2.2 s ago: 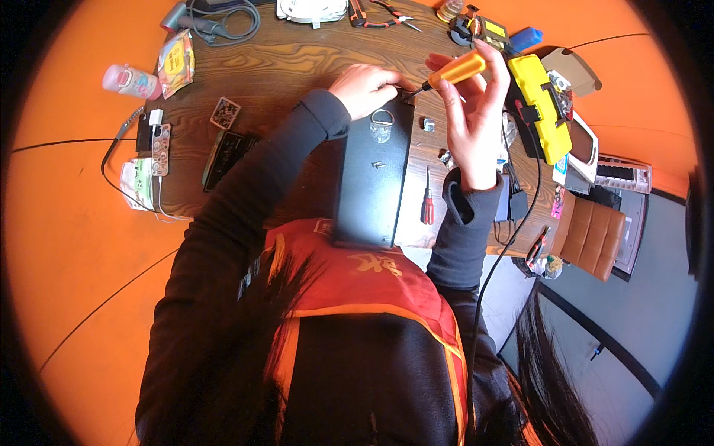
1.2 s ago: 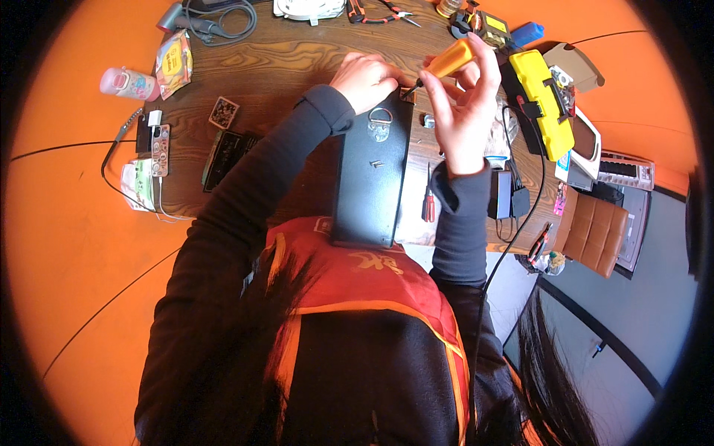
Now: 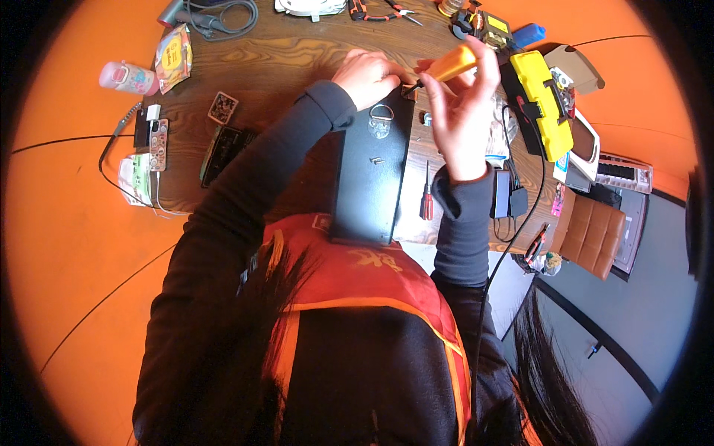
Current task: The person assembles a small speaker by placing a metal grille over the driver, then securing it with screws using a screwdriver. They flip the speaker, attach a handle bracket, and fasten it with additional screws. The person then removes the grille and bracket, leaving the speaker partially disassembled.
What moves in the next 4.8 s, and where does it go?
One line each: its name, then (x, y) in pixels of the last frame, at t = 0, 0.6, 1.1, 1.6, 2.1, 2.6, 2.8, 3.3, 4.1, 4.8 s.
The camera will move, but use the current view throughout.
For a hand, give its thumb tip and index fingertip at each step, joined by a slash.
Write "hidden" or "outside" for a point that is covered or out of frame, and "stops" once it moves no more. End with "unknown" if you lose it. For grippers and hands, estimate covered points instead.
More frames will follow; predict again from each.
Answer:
yellow-handled screwdriver: (444, 67) (528, 138) (474, 165) (473, 207) (450, 188) (435, 122) (438, 123) (416, 203) (437, 189) (429, 186)
chrome corner bracket: (426, 118) (426, 118) (426, 118) (426, 118) (426, 118) (416, 132) (411, 138) (394, 162) (363, 82) (367, 87)
left hand: (395, 77)/(404, 78) (399, 66)/(405, 60) (363, 150)/(366, 141) (285, 140)/(287, 135) (297, 195)/(296, 195) (286, 200)/(285, 196) (284, 198)/(283, 195) (366, 185)/(384, 138) (354, 86)/(352, 74) (357, 86)/(366, 75)
right hand: (426, 77)/(466, 37) (529, 134)/(565, 143) (485, 165)/(519, 163) (483, 205)/(504, 206) (447, 184)/(469, 171) (415, 125)/(432, 125) (427, 124)/(436, 127) (397, 184)/(402, 170) (408, 178)/(419, 153) (402, 179)/(416, 153)

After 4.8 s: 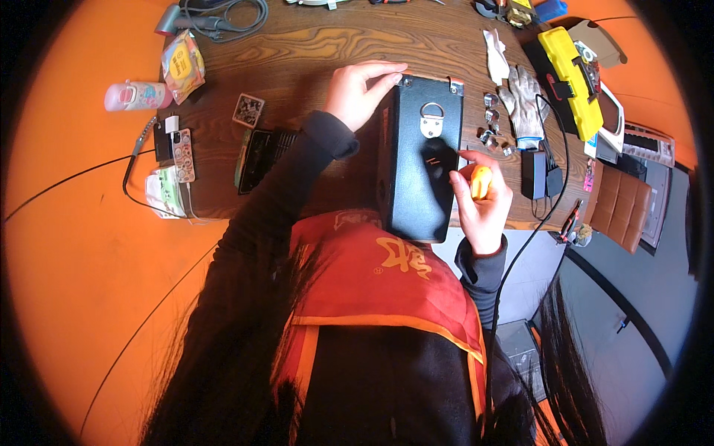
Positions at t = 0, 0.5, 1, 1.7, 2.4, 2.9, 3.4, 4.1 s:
yellow-handled screwdriver: (480, 184) (495, 158) (489, 152) (516, 174) (477, 81) (508, 78) (516, 101) (490, 183)
chrome corner bracket: (403, 78) (421, 77) (429, 79) (428, 77) (451, 86) (480, 79) (488, 100) (451, 144)
left hand: (395, 79)/(402, 66) (415, 80)/(419, 65) (425, 80)/(429, 68) (427, 80)/(430, 69) (443, 84)/(429, 63) (408, 77)/(415, 76) (432, 104)/(443, 86) (433, 144)/(442, 104)
right hand: (453, 177)/(466, 151) (481, 156)/(520, 128) (481, 152)/(502, 130) (518, 162)/(556, 146) (446, 92)/(460, 75) (469, 83)/(479, 65) (477, 97)/(488, 87) (444, 169)/(472, 159)

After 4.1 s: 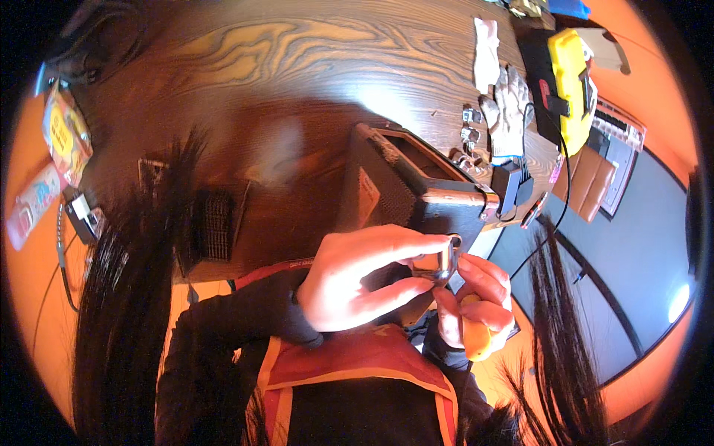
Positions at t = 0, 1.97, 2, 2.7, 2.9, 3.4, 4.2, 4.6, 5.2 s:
yellow-handled screwdriver: (475, 334) (442, 308) (443, 309) (445, 282) (460, 278) (468, 278) (469, 277) (476, 280) (489, 307)
chrome corner bracket: (437, 261) hidden hidden (376, 170) (380, 189) (425, 198) (409, 200) (407, 202) (417, 213)
left hand: (419, 290)/(439, 236) (430, 210)/(391, 137) (434, 212)/(395, 139) (387, 219)/(361, 149) (370, 228)/(350, 148) (411, 219)/(432, 171) (383, 214)/(416, 182) (384, 225)/(401, 177) (405, 260)/(424, 215)
right hand: (424, 286)/(461, 300) (437, 273)/(442, 273) (437, 276)/(441, 276) (420, 254)/(451, 262) (429, 248)/(454, 263) (442, 246)/(459, 260) (444, 243)/(459, 263) (449, 245)/(460, 260) (471, 274)/(486, 270)

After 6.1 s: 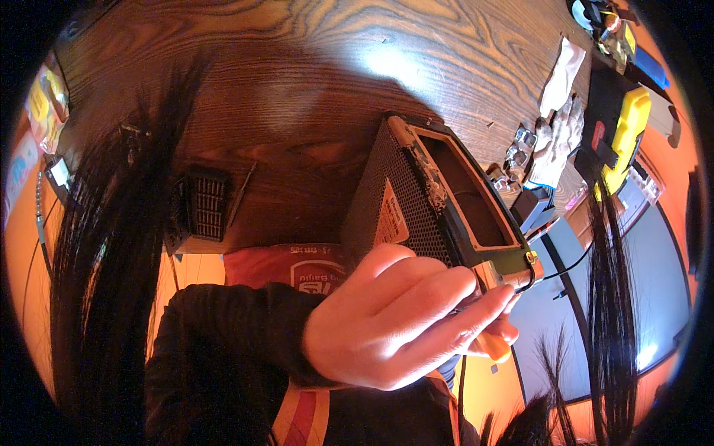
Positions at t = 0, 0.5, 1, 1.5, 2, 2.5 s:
chrome corner bracket: (486, 278) (482, 279) (477, 281) (471, 277) stops
left hand: (459, 328)/(494, 294) (454, 317)/(484, 297) (445, 323)/(482, 291) (435, 315)/(465, 281) (420, 304)/(462, 269) (417, 302)/(471, 270)
right hand: (463, 312)/(483, 300) (476, 305)/(492, 288) (481, 308)/(489, 312) (476, 306)/(483, 317) (475, 307)/(484, 318) (473, 301)/(481, 313)

